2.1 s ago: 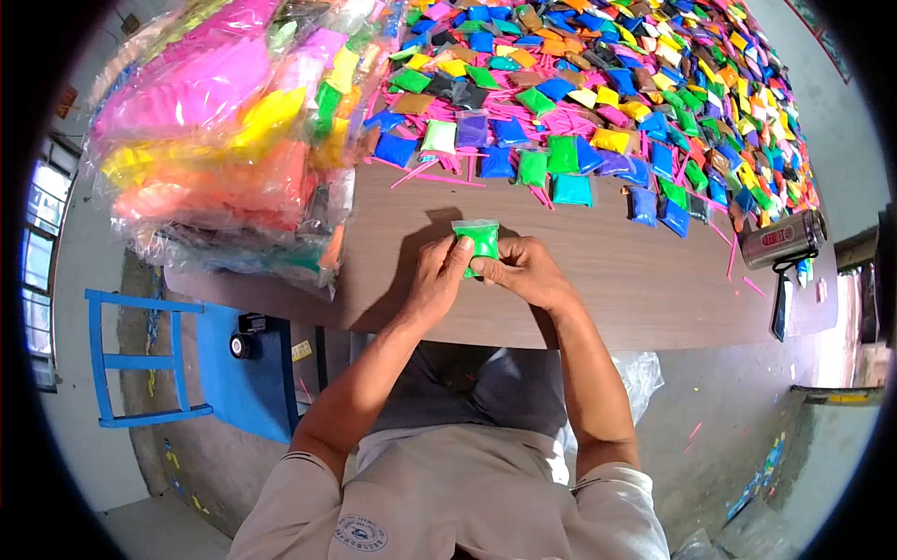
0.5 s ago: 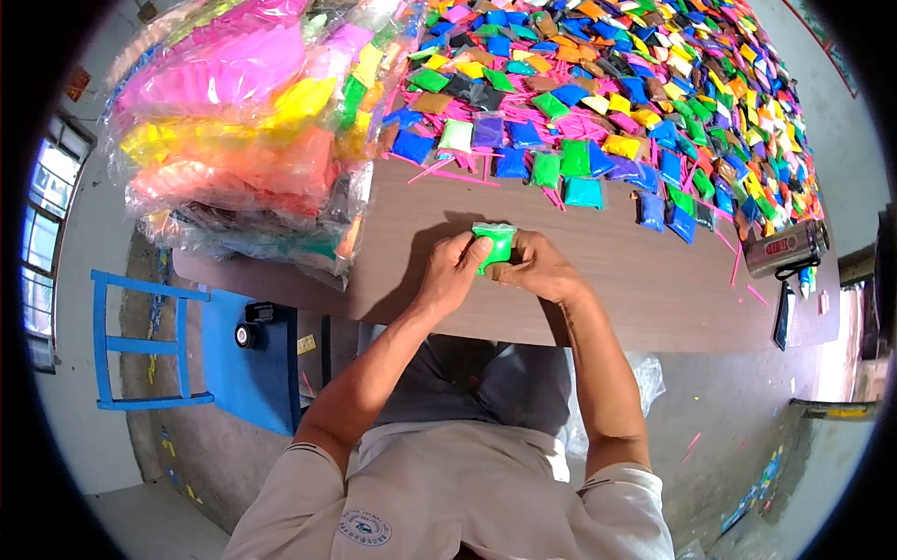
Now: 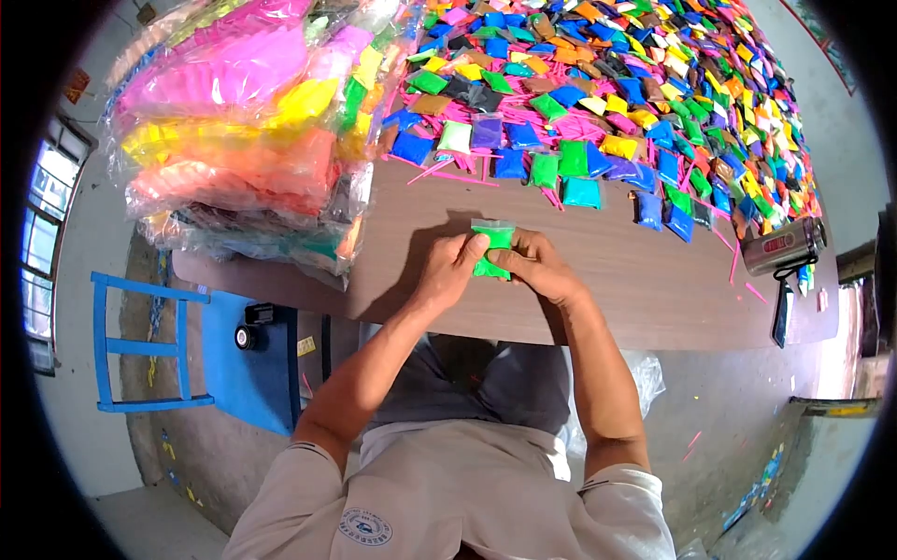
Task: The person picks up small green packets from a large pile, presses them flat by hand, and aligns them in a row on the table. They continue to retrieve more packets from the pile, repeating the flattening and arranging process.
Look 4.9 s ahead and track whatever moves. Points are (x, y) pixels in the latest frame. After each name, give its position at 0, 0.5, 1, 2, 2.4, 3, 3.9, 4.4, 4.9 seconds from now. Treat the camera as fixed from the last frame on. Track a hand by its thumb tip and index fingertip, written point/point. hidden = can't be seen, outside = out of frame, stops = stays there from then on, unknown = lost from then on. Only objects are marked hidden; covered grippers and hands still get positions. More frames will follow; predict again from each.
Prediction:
small green packet: (492, 248) (494, 246) (504, 239) (499, 254) (495, 245) (499, 250) (502, 234) (419, 213) (418, 214)
left hand: (485, 235)/(482, 253) (484, 241)/(478, 258) (494, 255)/(475, 266) (502, 276)/(488, 265) (498, 266)/(491, 263) (494, 270)/(484, 277) (501, 273)/(477, 284) (488, 278)/(478, 281) (487, 281)/(484, 282)
right hand: (489, 261)/(489, 253) (498, 239)/(491, 249) (510, 250)/(511, 239) (494, 266)/(491, 257) (498, 250)/(494, 234) (501, 259)/(498, 257) (507, 225)/(501, 233) (424, 213)/(427, 192) (419, 221)/(422, 202)

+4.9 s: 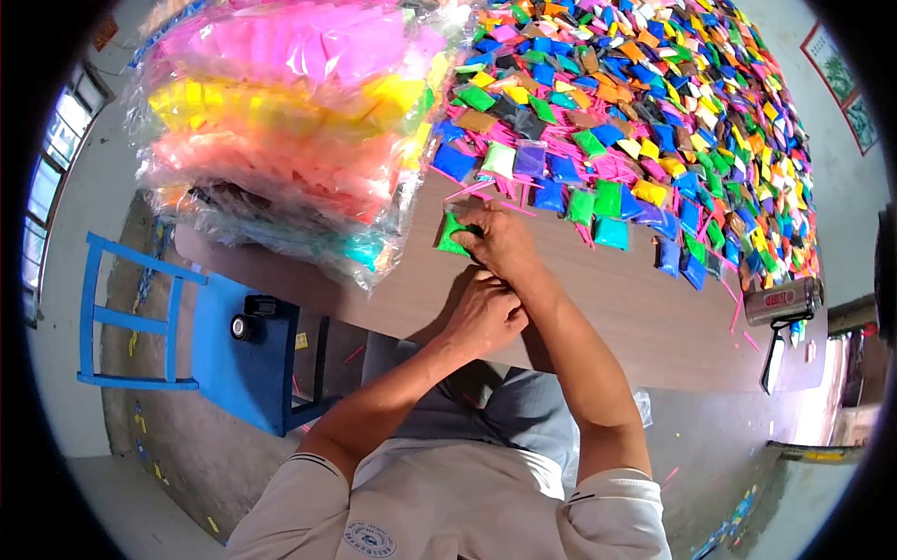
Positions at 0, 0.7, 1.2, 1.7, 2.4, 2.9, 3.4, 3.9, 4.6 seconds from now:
small green packet: (580, 206) (578, 204) (561, 265) (547, 291) (539, 299) (535, 296) stops
left hand: (519, 310)/(515, 310) (534, 303)/(504, 311) (538, 306)/(515, 303) (538, 303)/(508, 307) (537, 312)/(511, 308) (532, 300)/(512, 310) stops
right hand: (456, 239)/(460, 220) (575, 206)/(596, 205) (558, 269)/(560, 261) (545, 293)/(546, 281) (531, 291)/(525, 285) (548, 285)/(543, 302) (528, 309)/(527, 303) (522, 318)/(524, 301) (521, 312)/(518, 301)

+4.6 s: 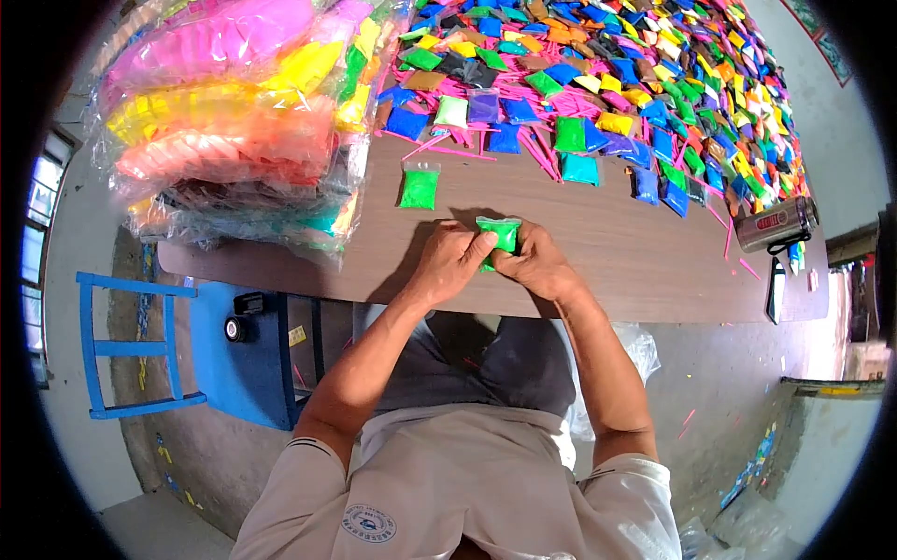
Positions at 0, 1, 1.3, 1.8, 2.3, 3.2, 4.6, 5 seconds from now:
small green packet: (498, 238) (509, 233) (510, 238) (511, 238) (509, 233) (504, 238) (451, 185) (450, 183)
left hand: (496, 237)/(474, 252) (506, 257)/(485, 255) (502, 259)/(481, 255) (503, 263)/(496, 254) (503, 254)/(486, 252) (508, 269)/(485, 260) (500, 262)/(470, 269) (501, 261)/(475, 267)
right hand: (491, 256)/(487, 246) (517, 240)/(518, 216) (510, 244)/(508, 224) (498, 246)/(497, 237) (496, 245)/(495, 230) (500, 244)/(490, 244) (448, 184)/(456, 156) (453, 187)/(456, 176)

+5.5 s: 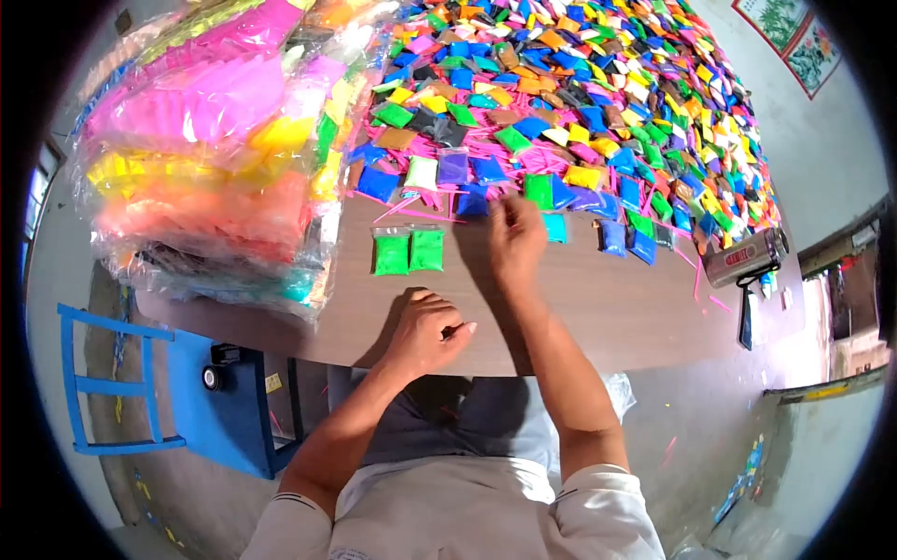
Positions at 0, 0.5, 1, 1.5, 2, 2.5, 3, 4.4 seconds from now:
small green packet: (538, 190) (541, 187) (504, 258) (472, 302) (474, 305) (473, 299) (472, 298) (477, 308)
right hand: (494, 203)/(501, 201) (531, 172)/(543, 178) (512, 269)/(505, 244) (490, 292)/(481, 272) (496, 303)/(486, 291) (476, 308)/(471, 299) (467, 312)/(472, 290) (478, 302)/(473, 286)

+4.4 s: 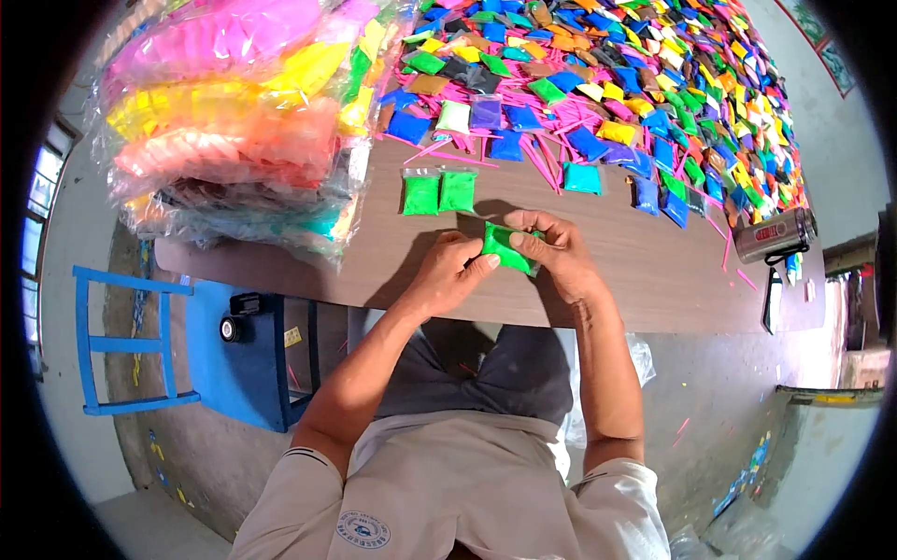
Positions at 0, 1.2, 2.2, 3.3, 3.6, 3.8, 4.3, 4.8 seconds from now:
small green packet: (509, 248) (511, 240) (497, 198) (485, 199) stops
small green packet: (673, 186) (673, 186) (673, 186) (675, 182) (682, 178) (676, 181) (516, 250) (509, 251)
right hand: (510, 241)/(505, 226) (518, 245)/(515, 246) (502, 199)/(516, 175) (670, 185)/(690, 193) (678, 177)/(691, 180) (683, 179)/(684, 178) (516, 255)/(513, 238) (503, 258)/(496, 257)

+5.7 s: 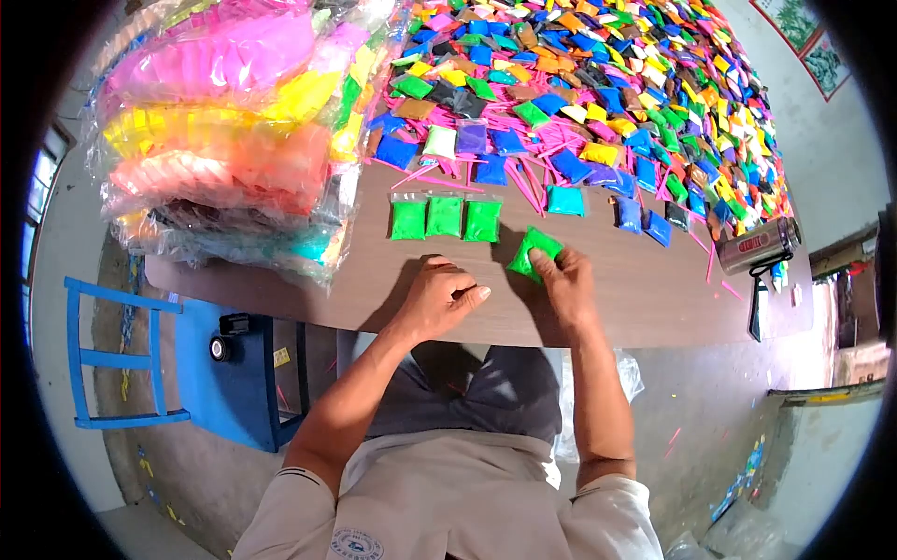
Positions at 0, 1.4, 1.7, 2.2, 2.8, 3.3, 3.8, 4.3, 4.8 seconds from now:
small green packet: (533, 253) (486, 226) stops
small green packet: (412, 87) (412, 87) (412, 87) (404, 81) (493, 210) (494, 268) (492, 269) (538, 239) (523, 231)
left hand: (485, 295)/(458, 300) (486, 295)/(457, 302) (487, 297)/(455, 303) (484, 299)/(465, 303) (485, 289)/(464, 294) (492, 289)/(476, 289) (488, 286)/(471, 293) (485, 293)/(458, 301) (485, 297)/(463, 301)
right hand: (531, 252)/(526, 250) (490, 217)/(496, 208) (470, 133)/(473, 128) (407, 91)/(416, 83) (494, 207)/(491, 202) (490, 285)/(481, 285) (493, 278)/(484, 284) (537, 244)/(546, 246) (530, 236)/(542, 213)

